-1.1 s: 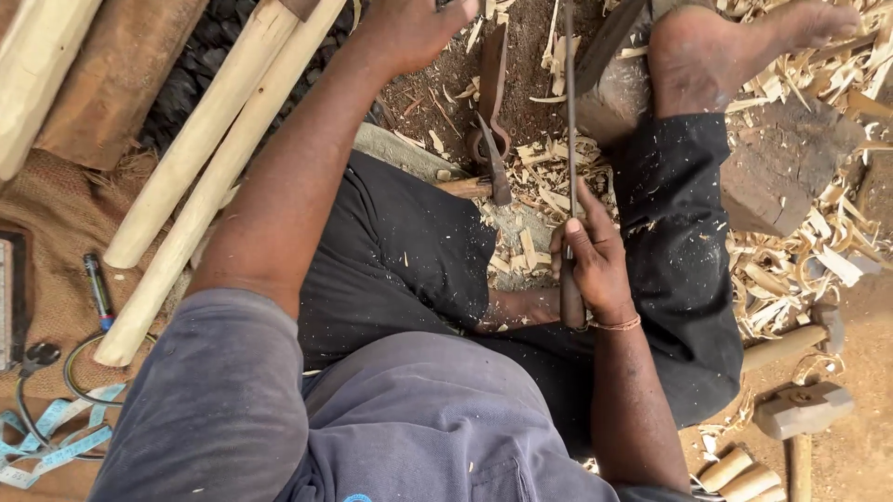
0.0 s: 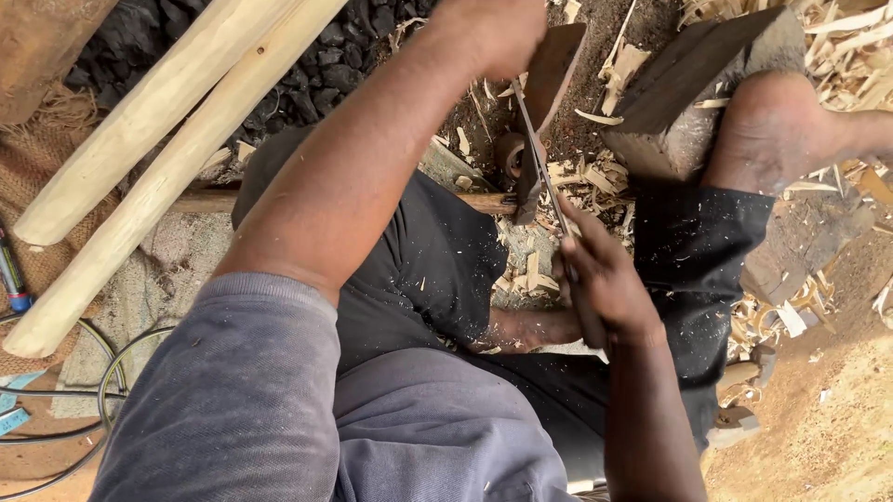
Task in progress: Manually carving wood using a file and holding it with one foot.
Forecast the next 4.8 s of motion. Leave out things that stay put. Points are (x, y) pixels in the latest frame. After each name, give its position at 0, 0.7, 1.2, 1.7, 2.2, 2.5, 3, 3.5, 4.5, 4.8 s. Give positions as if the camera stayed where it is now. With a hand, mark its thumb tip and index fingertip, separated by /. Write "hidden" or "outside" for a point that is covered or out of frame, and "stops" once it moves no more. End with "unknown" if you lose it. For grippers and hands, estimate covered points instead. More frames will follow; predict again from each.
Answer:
long metal file with wooden handle: (555, 204) (564, 221) (559, 214) (565, 225) (569, 238) (555, 170) (560, 175) (556, 176) (557, 180) (565, 198)
left hand: (505, 69)/(511, 72) (523, 77)/(525, 78) (509, 68)/(512, 72) (521, 81)/(522, 74) (522, 93)/(519, 90) (509, 32)/(517, 8) (525, 21)/(522, 17) (524, 20)/(520, 20) (525, 65)/(522, 52) (516, 57)/(513, 48)
right hand: (563, 239)/(558, 198) (570, 272)/(572, 224) (567, 266)/(570, 222) (570, 277)/(571, 231) (570, 288)/(575, 239) (555, 212)/(561, 165) (557, 222)/(566, 173) (551, 214)/(561, 166) (560, 222)/(569, 173) (571, 235)/(571, 191)

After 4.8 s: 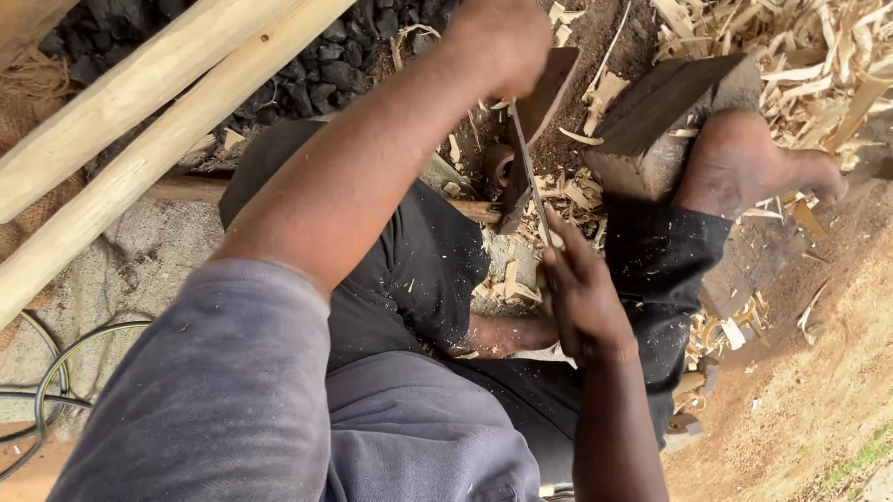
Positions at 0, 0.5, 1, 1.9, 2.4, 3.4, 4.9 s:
long metal file with wooden handle: (540, 216) (539, 206) (532, 200) (544, 250) (546, 227) (537, 205) (574, 333)
left hand: (501, 78)/(498, 69) (509, 62)/(509, 55) (499, 61)/(501, 49) (511, 93)/(513, 88) (508, 95)/(504, 89) (502, 79)/(498, 81) (159, 148)/(165, 148)
right hand: (544, 252)/(546, 210) (542, 247)/(546, 204) (538, 237)/(537, 199) (543, 296)/(551, 249) (551, 269)/(553, 227) (541, 244)/(542, 201) (554, 352)/(584, 318)

